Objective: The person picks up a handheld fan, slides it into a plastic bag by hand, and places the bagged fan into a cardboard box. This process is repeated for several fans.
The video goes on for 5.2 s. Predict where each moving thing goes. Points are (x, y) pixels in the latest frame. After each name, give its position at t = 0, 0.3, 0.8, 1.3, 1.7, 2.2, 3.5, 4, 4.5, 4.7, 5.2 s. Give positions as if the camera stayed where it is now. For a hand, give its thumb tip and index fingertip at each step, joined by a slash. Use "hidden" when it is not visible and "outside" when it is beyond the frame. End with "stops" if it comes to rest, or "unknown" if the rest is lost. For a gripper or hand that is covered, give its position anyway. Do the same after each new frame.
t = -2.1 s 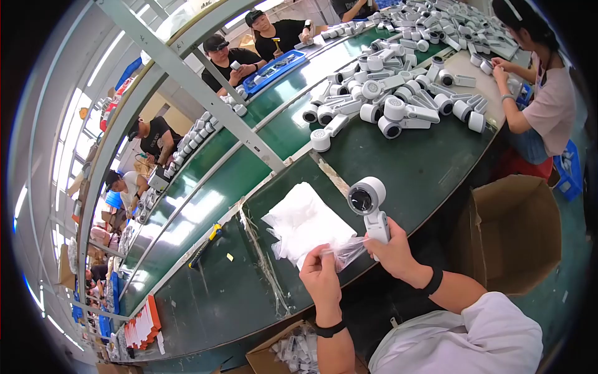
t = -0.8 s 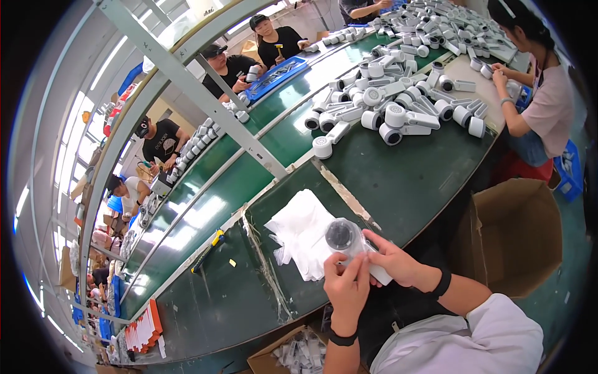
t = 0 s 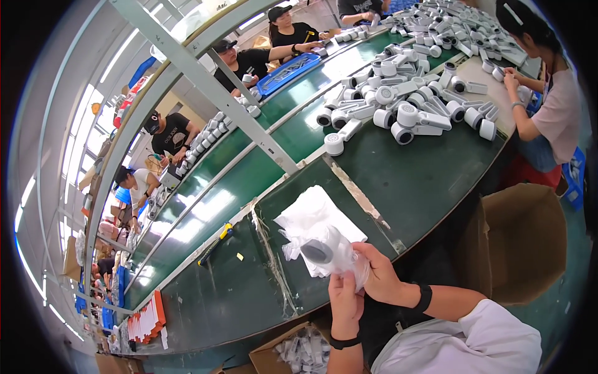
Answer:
white handheld fan: (332, 255) (319, 273) (261, 295) (231, 291) stops
clear plastic bag: (335, 255) (324, 271) (261, 295) (232, 291) stops
white handheld fan: (420, 118) (420, 118) (420, 118) (420, 118) (412, 130) (392, 214) (386, 216) (396, 212) (402, 262) (398, 285) (390, 259)
clear plastic bag: hidden hidden hidden hidden hidden (310, 238) (350, 254) (359, 252) (357, 253) (370, 250) (365, 248)
left hand: (350, 271)/(345, 256) (333, 277)/(327, 259) (279, 301)/(257, 293) (241, 304)/(223, 301) (337, 255)/(330, 243) (330, 244)/(327, 241) (335, 251)/(335, 244) (340, 244)/(336, 239) (352, 237)/(350, 235) (360, 233)/(360, 238) (359, 236)/(356, 239)
right hand: (355, 261)/(350, 248) (355, 252)/(351, 246) (362, 264)/(364, 260) (432, 134)/(432, 109) (417, 157)/(417, 141) (392, 240)/(390, 228) (371, 244)/(374, 235) (383, 239)/(389, 228) (413, 280)/(400, 258) (413, 294)/(395, 254) (406, 270)/(391, 239)

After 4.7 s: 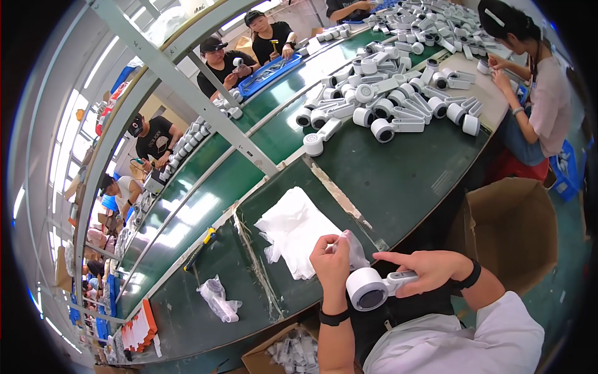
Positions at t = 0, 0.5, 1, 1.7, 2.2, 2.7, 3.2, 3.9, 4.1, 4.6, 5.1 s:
white handheld fan: (381, 286) (373, 260) (397, 261) (383, 261) (377, 247) (371, 246) (371, 242) (367, 234) (360, 236) (333, 251) (248, 291)
clear plastic bag: (352, 251) (348, 249) (383, 241) (369, 246) (360, 234) (355, 232) (347, 226) (356, 225) (361, 237) (336, 253) (251, 289)
left hand: (342, 234)/(342, 239) (340, 237)/(338, 240) (372, 234)/(371, 234) (360, 236)/(360, 237) (364, 241)/(357, 240) (361, 256)/(351, 247) (350, 252)/(348, 251) (357, 261)/(357, 260) (372, 275)/(367, 272) (347, 270)/(338, 254) (278, 305)/(262, 293)
right hand: (398, 295)/(378, 255) (390, 270)/(373, 240) (412, 268)/(394, 224) (399, 269)/(377, 238) (380, 259)/(371, 233) (374, 251)/(363, 238) (374, 245)/(358, 244) (370, 237)/(358, 241) (362, 239)/(355, 229) (347, 251)/(346, 240) (347, 268)/(344, 267)

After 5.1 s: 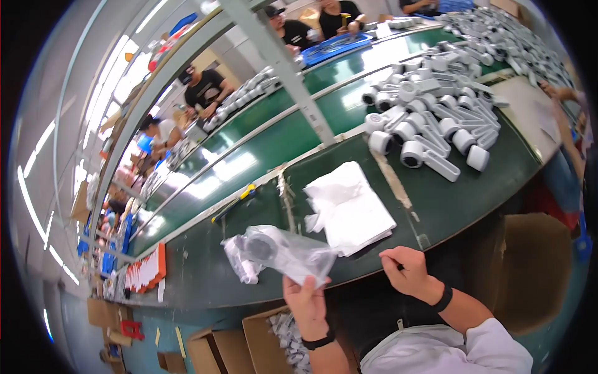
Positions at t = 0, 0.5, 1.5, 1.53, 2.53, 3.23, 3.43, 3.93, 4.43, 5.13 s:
white handheld fan: (283, 256) (227, 274) (245, 271) stops
clear plastic bag: (288, 255) (226, 273) (244, 271) stops
white handheld fan: (426, 159) (426, 159) (413, 172) (414, 174) (405, 202) (408, 203) (408, 202) (406, 202) (405, 203) (410, 214)
clear plastic bag: hidden hidden hidden hidden (339, 211) (338, 209) (338, 210) (336, 205) (331, 209) (380, 227)
left hand: (307, 277)/(292, 262) (230, 284)/(225, 288) (303, 250)/(293, 244) (313, 248)/(303, 240) (350, 227)/(344, 225) (345, 221)/(343, 218) (345, 222)/(344, 217) (336, 216)/(335, 214) (330, 217)/(329, 214) (373, 226)/(375, 220)
right hand: (386, 256)/(384, 254) (388, 247)/(389, 246) (428, 189)/(430, 183) (427, 193)/(428, 187) (408, 223)/(410, 209) (410, 223)/(413, 209) (410, 224)/(412, 210) (410, 222)/(412, 209) (409, 224)/(413, 209) (395, 241)/(405, 218)

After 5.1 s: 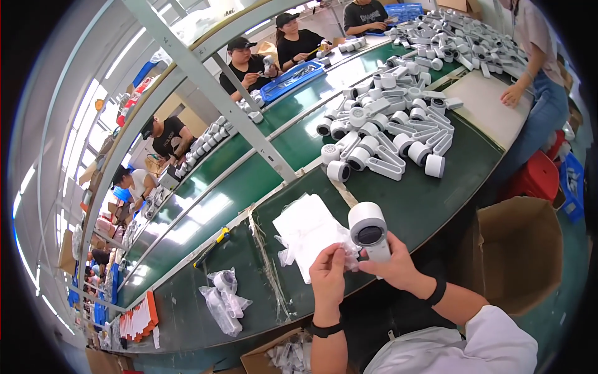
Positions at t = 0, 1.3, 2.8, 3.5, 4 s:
white handheld fan: (371, 234) (386, 278) (374, 241) (342, 259) (320, 257)
clear plastic bag: (347, 251) (357, 245) (369, 233) (338, 257) (327, 256)
left hand: (338, 251)/(340, 245) (346, 243)/(347, 240) (377, 277)/(374, 275) (355, 268)/(354, 250) (334, 270)/(330, 255)
right hand: (362, 261)/(368, 238) (400, 281)/(388, 246) (377, 244)/(365, 241) (355, 267)/(359, 247) (373, 255)/(371, 251)

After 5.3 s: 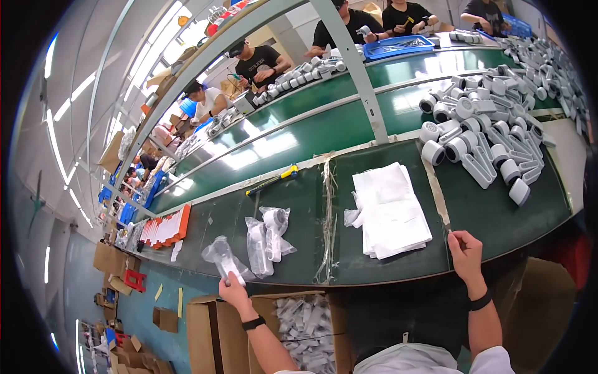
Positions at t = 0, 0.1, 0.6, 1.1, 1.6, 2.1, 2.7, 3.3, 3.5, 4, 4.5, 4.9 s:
white handheld fan: (227, 263) (236, 255) (247, 244) stops
clear plastic bag: (225, 260) (235, 252) (246, 245) stops
white handheld fan: (524, 185) (524, 185) (524, 185) (524, 185) (524, 185) (515, 195) (475, 233) (451, 226) (448, 225) (442, 270) (429, 267) (434, 253)
clear plastic bag: hidden hidden hidden hidden hidden (382, 219) (387, 210) (408, 234) (413, 240) (419, 236) (419, 252) (430, 233)
left hand: (229, 271)/(229, 274) (235, 265)/(231, 268) (237, 265)/(233, 264) (270, 253)/(269, 250) (266, 261)/(258, 250) (390, 243)/(389, 236) (398, 224)/(394, 220) (387, 225)/(392, 228) (402, 232)/(403, 231) (410, 226)/(413, 228) (416, 241)/(419, 238) (422, 248)/(421, 230)
right hand: (451, 235)/(450, 237) (452, 235)/(451, 237) (451, 237)/(450, 238) (446, 239)/(446, 239) (484, 216)/(486, 209) (527, 197)/(523, 182) (472, 247)/(479, 232) (430, 242)/(440, 229) (432, 241)/(442, 229) (445, 283)/(451, 249) (431, 277)/(426, 250) (434, 253)/(432, 238)

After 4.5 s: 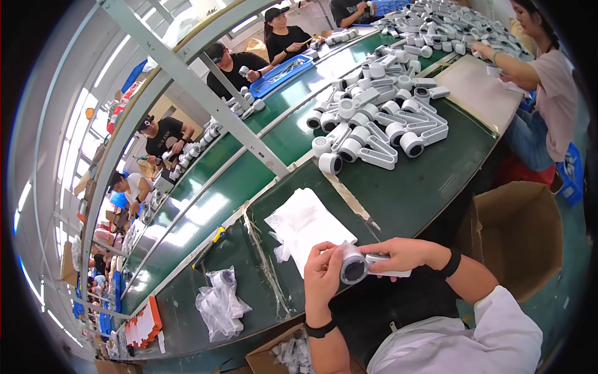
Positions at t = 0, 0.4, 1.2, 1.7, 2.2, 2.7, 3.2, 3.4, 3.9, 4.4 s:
white handheld fan: (367, 265) (367, 250) (347, 250) (301, 268) (236, 293) stops
clear plastic bag: (347, 258) (349, 238) (347, 248) (307, 266) (238, 292) stops
white handheld fan: (363, 154) (363, 154) (363, 154) (363, 154) (363, 154) (363, 154) (361, 156) (361, 158) (359, 225) (361, 217)
clear plastic bag: hidden hidden hidden hidden hidden hidden (304, 234) (303, 234) (341, 251) (335, 257)
left hand: (340, 251)/(342, 247) (350, 253)/(339, 239) (357, 264)/(350, 250) (310, 273)/(314, 262) (243, 306)/(239, 308) (261, 295)/(252, 296) (329, 249)/(323, 245) (321, 246)/(317, 243) (335, 251)/(336, 247) (311, 253)/(315, 250)
right hand: (372, 272)/(358, 251) (364, 251)/(359, 238) (357, 248)/(350, 241) (360, 269)/(358, 265) (356, 257)/(356, 256) (362, 238)/(361, 232) (379, 169)/(378, 159) (372, 173)/(375, 162) (351, 263)/(352, 237) (354, 245)/(360, 233)

